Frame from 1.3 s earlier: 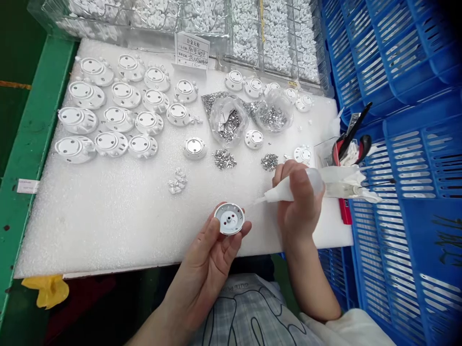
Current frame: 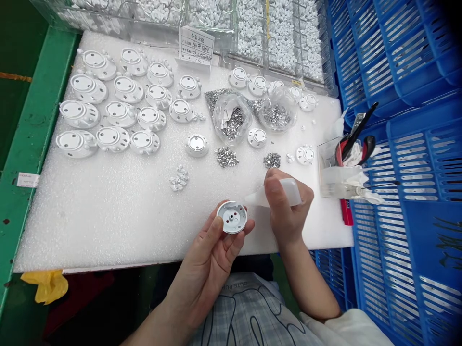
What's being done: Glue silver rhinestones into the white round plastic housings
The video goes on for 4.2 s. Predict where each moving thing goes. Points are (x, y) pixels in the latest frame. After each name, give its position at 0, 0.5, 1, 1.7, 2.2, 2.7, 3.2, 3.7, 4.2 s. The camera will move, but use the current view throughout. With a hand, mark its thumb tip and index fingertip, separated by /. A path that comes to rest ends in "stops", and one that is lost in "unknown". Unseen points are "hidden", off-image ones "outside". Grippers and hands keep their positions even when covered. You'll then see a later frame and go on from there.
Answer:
translucent glue bottle: (278, 194) (278, 195) (285, 191) (258, 169) stops
thin metal needle tool: (378, 184) (378, 184) (378, 184) (378, 184) (378, 184) (403, 200) (365, 208) (268, 196) (270, 195)
left hand: (223, 216)/(228, 206) (223, 215)/(229, 205) (223, 217)/(229, 206) (223, 219)/(229, 208) (220, 221)/(217, 199) (219, 219)/(217, 199) (223, 216)/(229, 206) stops
right hand: (266, 177)/(280, 208) (266, 177)/(278, 208) (282, 173)/(282, 203) (259, 174)/(268, 152) (401, 181)/(407, 176) (397, 183)/(387, 194) (415, 187)/(381, 209) (295, 179)/(283, 194) (308, 177)/(291, 192)

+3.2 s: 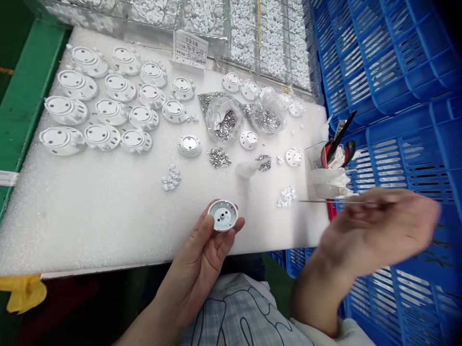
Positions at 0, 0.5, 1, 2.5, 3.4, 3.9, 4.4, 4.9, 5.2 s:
white round housing: (222, 215) (224, 216) (223, 216) (213, 215) (223, 212) (223, 222) (222, 226) (224, 231) (226, 233)
thin metal needle tool: (339, 202) (256, 193) (258, 193) (410, 206) (350, 190) stops
small white plastic piece: hidden hidden hidden hidden hidden (279, 204) (276, 205) (236, 226) (235, 226)
left hand: (215, 216)/(221, 205) (218, 215)/(221, 202) (217, 216)/(220, 205) (202, 217)/(207, 201) (225, 211)/(225, 201) (229, 219)/(226, 213) (232, 220)/(221, 221) (233, 227)/(229, 226) (232, 228)/(232, 231)
right hand: (385, 185)/(359, 206) (282, 178)/(272, 193) (294, 177)/(279, 191) outside/(445, 229) (289, 207)/(284, 204) (280, 209)/(278, 205) (278, 209)/(273, 207) (235, 223)/(229, 225) (233, 226)/(229, 226)

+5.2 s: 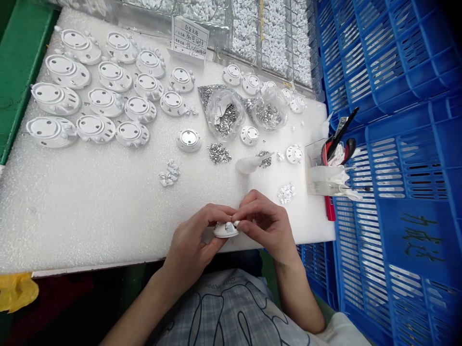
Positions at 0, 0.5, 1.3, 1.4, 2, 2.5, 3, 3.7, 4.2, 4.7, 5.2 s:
left hand: (232, 225)/(233, 227) (230, 226)/(232, 227) (228, 227)/(235, 229) (228, 227)/(234, 228) (228, 228)/(236, 228) (224, 226)/(238, 223) (226, 225)/(237, 224) (231, 233)/(239, 218) (232, 243)/(240, 223) (232, 240)/(239, 223) (234, 245)/(239, 227)
right hand: (233, 222)/(229, 222) (237, 224)/(231, 220) (237, 231)/(234, 222) (239, 231)/(234, 221) (237, 229)/(232, 224) (231, 235)/(236, 229) (232, 237)/(234, 231) (234, 226)/(227, 226) (233, 230)/(238, 229) (239, 229)/(229, 231) (233, 231)/(242, 224)

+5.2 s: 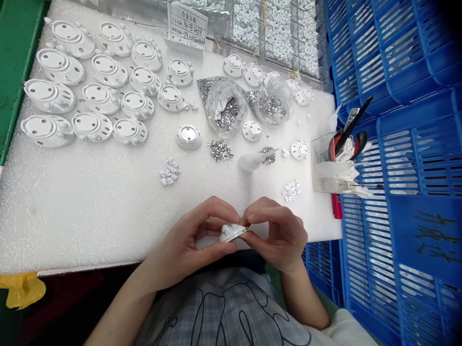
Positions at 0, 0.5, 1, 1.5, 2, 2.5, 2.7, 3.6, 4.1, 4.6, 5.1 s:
white round housing: (232, 233) (232, 233) (233, 236) (234, 237) (226, 228) (229, 222) (229, 221) (229, 222) (229, 223) (228, 223) (225, 221)
translucent glue bottle: (250, 161) (250, 161) (250, 161) (250, 161) (295, 171) (299, 193) (282, 201) (277, 200) (291, 189) (260, 166) (251, 167)
left hand: (237, 246)/(241, 228) (238, 249)/(241, 227) (242, 258)/(244, 226) (240, 256)/(239, 230) (223, 218)/(225, 213) (228, 210)/(228, 209) (229, 212)/(228, 210) (233, 216)/(227, 209) (228, 211)/(226, 209) (227, 212)/(225, 209) (222, 214)/(221, 208)
right hand: (235, 231)/(244, 225) (235, 228)/(242, 234) (235, 228)/(243, 229) (241, 227)/(248, 222) (289, 174)/(280, 166) (292, 187)/(289, 203) (273, 193)/(282, 214) (264, 189)/(279, 214) (296, 175)/(284, 201) (246, 170)/(246, 161) (394, 179)/(416, 175)

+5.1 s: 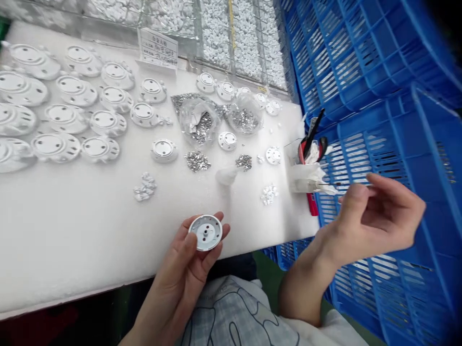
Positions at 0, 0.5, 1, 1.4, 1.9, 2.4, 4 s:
thin metal needle tool: (328, 185) (329, 186) (290, 196) (238, 208) (243, 206) (237, 206) (326, 181)
left hand: (201, 226)/(201, 219) (207, 222)/(204, 219) (209, 224)/(204, 221) (212, 224)/(206, 221) (210, 224)/(206, 221) (208, 229)/(206, 222) (207, 223)/(204, 221)
right hand: (343, 181)/(358, 176) (333, 178)/(333, 183) unknown

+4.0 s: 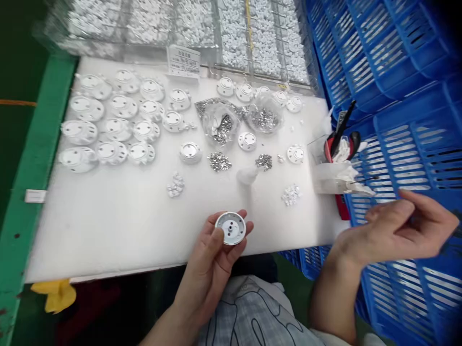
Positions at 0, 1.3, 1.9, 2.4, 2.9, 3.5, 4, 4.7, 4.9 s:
white round housing: (230, 229) (131, 227) outside outside hidden hidden hidden hidden hidden
white round housing: (191, 153) (191, 153) (191, 153) (191, 153) (191, 153) (189, 153) (216, 226) (214, 223) (215, 219)
translucent glue bottle: (248, 176) (248, 176) (248, 176) (248, 176) (248, 176) (248, 176) (248, 176) (246, 162) (245, 161)
left hand: (230, 219)/(226, 217) (141, 234)/(136, 205) outside outside unknown

